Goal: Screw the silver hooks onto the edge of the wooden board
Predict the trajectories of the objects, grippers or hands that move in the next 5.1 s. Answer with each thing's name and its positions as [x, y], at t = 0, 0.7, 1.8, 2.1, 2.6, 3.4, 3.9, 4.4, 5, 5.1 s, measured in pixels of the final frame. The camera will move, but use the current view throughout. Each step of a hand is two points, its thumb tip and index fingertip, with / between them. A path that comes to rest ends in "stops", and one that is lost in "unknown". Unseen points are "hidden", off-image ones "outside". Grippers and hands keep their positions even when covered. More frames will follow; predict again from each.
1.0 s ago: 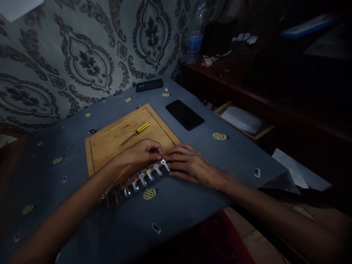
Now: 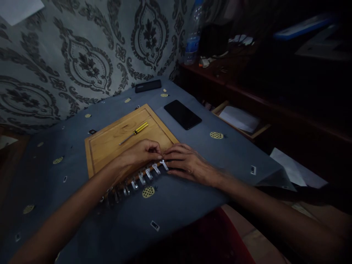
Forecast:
yellow and black screwdriver: [136, 132] [136, 132] [136, 132] [136, 132] [136, 132] [137, 132] [159, 122] [156, 143] stops
left hand: [162, 157]/[160, 157] [162, 173]/[158, 152] [166, 169]/[156, 150] stops
right hand: [167, 172]/[160, 168] [166, 173]/[160, 168] [167, 171]/[161, 167] [170, 167]/[161, 167] [173, 164]/[162, 167] [146, 133]/[139, 132] [156, 103]/[163, 110] [149, 126]/[155, 129] stops

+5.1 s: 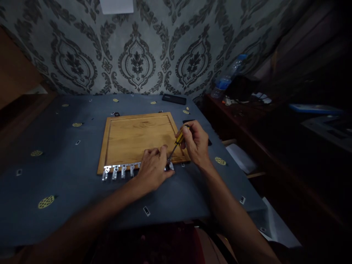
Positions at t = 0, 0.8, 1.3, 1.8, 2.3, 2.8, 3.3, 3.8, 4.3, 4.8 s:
right hand: [183, 127]/[181, 132] [174, 137]/[179, 138] [174, 138]/[175, 137] [176, 140]/[173, 137] [177, 136]/[185, 136] [174, 137]/[183, 137] [172, 138]/[182, 138] [178, 138]/[174, 137] [177, 142]/[180, 139] [173, 144]/[180, 142]

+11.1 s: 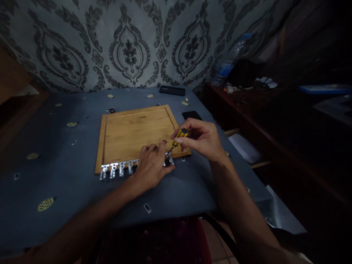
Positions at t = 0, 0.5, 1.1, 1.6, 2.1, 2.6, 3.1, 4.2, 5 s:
right hand: [171, 143]/[177, 136] [173, 140]/[179, 135] [171, 142]/[176, 135] [172, 141]/[176, 135] [174, 139]/[172, 133] [173, 139]/[170, 132] [174, 140]/[172, 133] stops

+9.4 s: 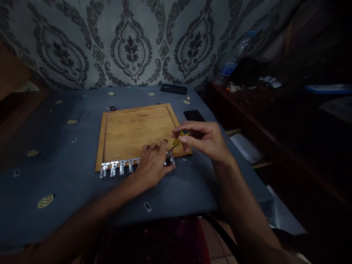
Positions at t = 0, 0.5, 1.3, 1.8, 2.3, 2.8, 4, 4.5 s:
right hand: [176, 139]/[174, 133] [176, 133]/[181, 132] [169, 137]/[178, 135] [177, 136]/[171, 131] [172, 142]/[181, 136] [174, 141]/[174, 136] [171, 144]/[177, 138] [170, 143]/[174, 139]

